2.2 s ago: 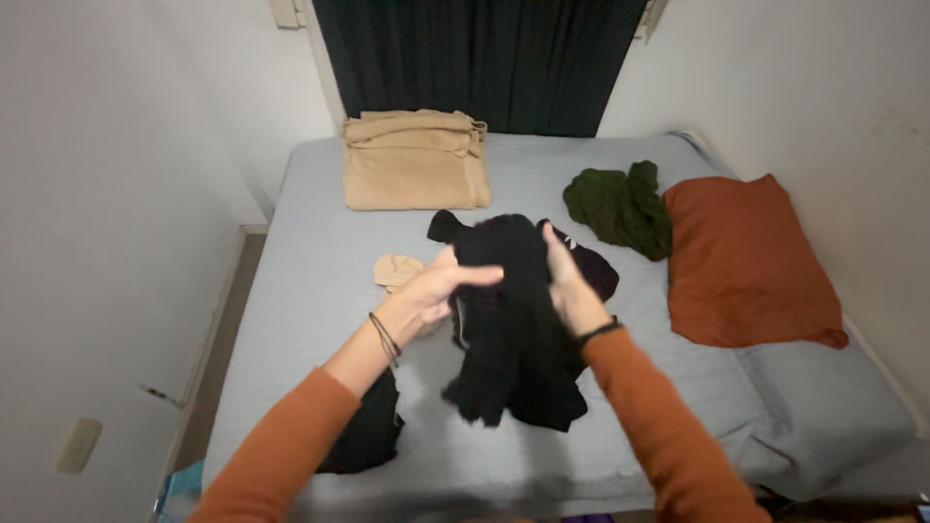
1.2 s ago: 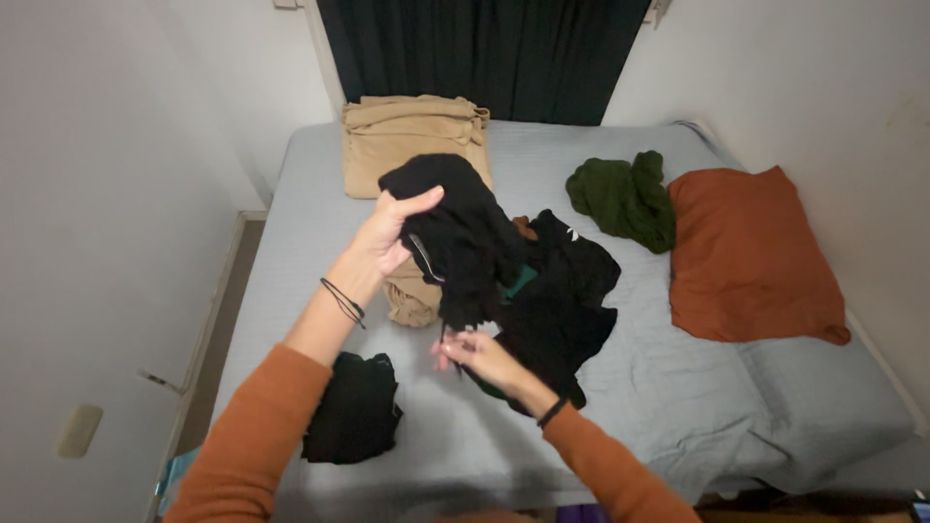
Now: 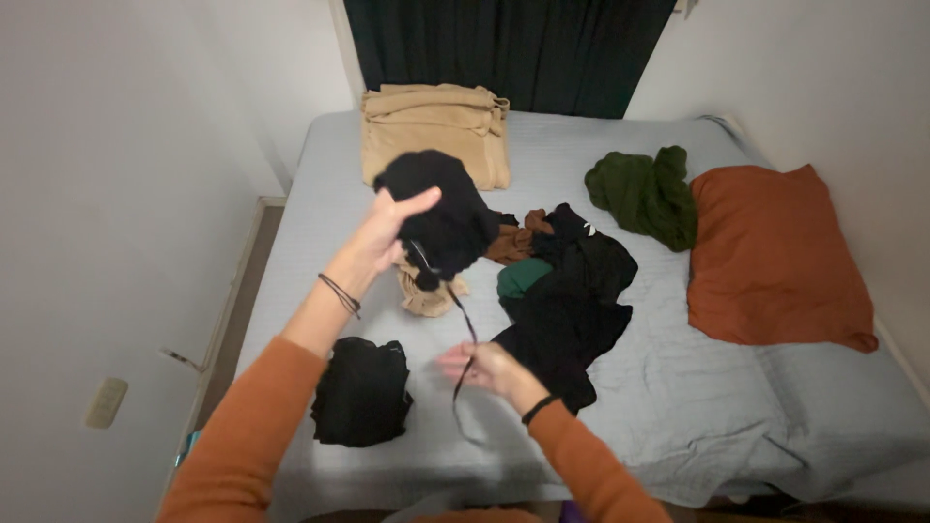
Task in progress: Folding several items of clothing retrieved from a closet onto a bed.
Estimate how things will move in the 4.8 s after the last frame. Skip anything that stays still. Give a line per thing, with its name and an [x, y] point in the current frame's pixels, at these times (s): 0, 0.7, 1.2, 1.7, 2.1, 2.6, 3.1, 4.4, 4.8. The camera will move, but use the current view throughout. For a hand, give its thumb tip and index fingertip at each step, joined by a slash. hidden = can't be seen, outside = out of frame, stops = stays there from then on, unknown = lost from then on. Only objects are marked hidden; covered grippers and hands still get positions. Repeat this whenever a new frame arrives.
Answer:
black top with thin straps: [440, 212] [455, 314] [363, 374] [359, 387] [364, 385] [368, 366] [371, 352] [374, 333] [374, 333]
large plain black garment: [559, 346] [559, 346] [559, 346] [559, 346] [559, 346] [559, 346] [559, 346] [520, 358] [521, 349]
left hand: [434, 193]/[438, 170] [441, 321]/[431, 282] [365, 370]/[362, 355] [359, 388]/[332, 366] [359, 384]/[328, 371] [363, 369]/[354, 367] [364, 357]/[348, 347] [446, 360]/[442, 345] [450, 367]/[449, 360]
right hand: [457, 338]/[443, 347] [467, 298]/[447, 301] [422, 381]/[421, 370] [451, 433]/[447, 434] [425, 415]/[438, 409] [378, 366]/[392, 355] [384, 368]/[401, 352] [507, 361]/[499, 363] [545, 292]/[541, 293]

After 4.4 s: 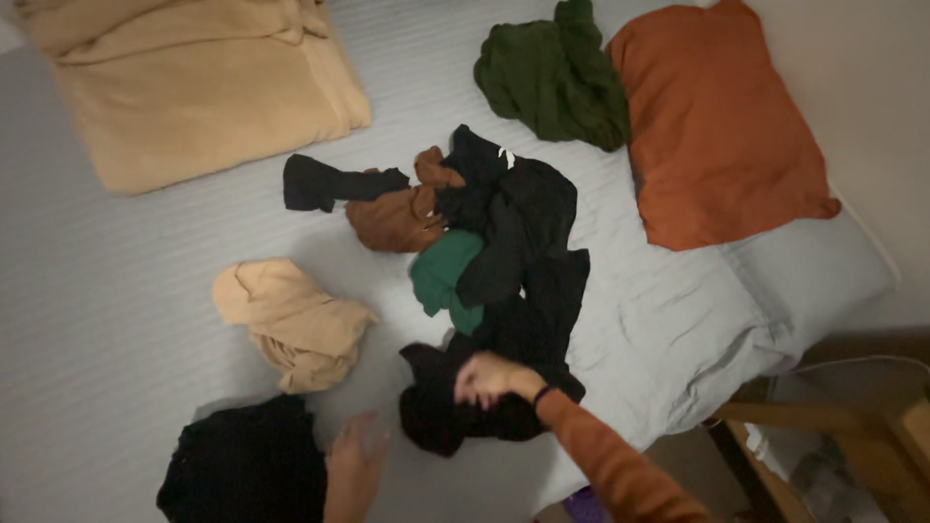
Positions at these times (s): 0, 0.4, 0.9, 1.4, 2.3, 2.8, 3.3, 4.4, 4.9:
black wide-neck shirt: [497, 261] [487, 254] [456, 103] outside hidden hidden hidden [250, 334] hidden
left hand: [384, 438]/[368, 414] [394, 432]/[387, 417] [370, 273]/[286, 200] unknown
right hand: [470, 388]/[459, 390] [486, 262]/[479, 263] outside unknown

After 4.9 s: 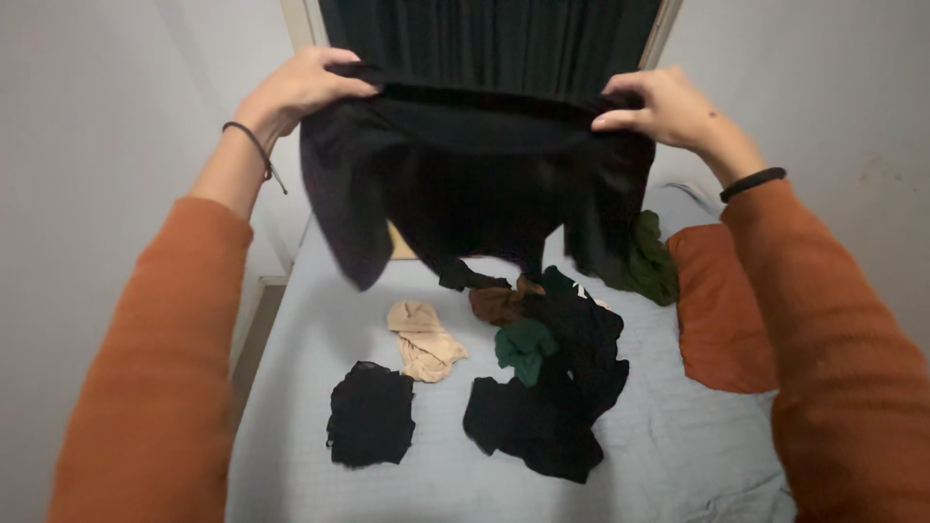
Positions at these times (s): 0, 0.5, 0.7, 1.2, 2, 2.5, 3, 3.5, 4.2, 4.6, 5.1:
black wide-neck shirt: [477, 174] [477, 193] [489, 171] [501, 166] [490, 277] [504, 300] [474, 311] [432, 364] [352, 391] [350, 399] [351, 417]
left hand: [374, 95]/[367, 74] [359, 80]/[348, 70] [389, 97]/[375, 68] [412, 58]/[443, 51] [469, 134]/[479, 148] [461, 296]/[497, 270] [466, 295]/[481, 267] [426, 349]/[442, 345] [336, 416]/[330, 412] [375, 435]/[359, 402] [360, 457]/[360, 425]
right hand: [597, 121]/[608, 100] [609, 82]/[611, 68] [633, 58]/[633, 45] [643, 56]/[631, 52] [472, 204]/[474, 213] [530, 167]/[525, 177] [535, 291]/[532, 317] [464, 337]/[444, 345] [380, 427]/[383, 412] [454, 503]/[452, 500] [498, 508]/[493, 508]

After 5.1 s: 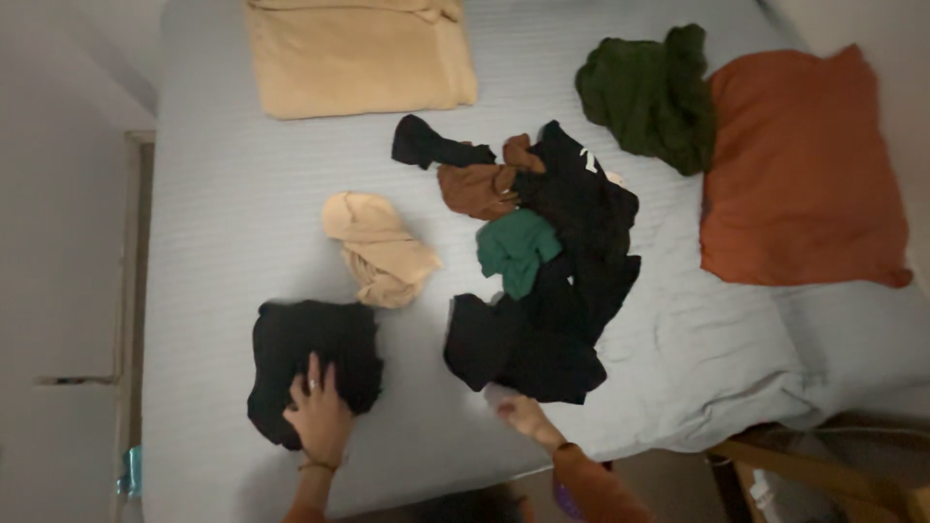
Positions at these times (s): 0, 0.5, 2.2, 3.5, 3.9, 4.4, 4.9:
black sheer textured top: [589, 218] [589, 218] outside [355, 209] [359, 134] [519, 185] [575, 182]
left hand: [341, 401]/[331, 364] [380, 394]/[357, 357] [559, 117]/outside unknown
right hand: [502, 411]/[497, 409] [503, 394]/[497, 389] unknown

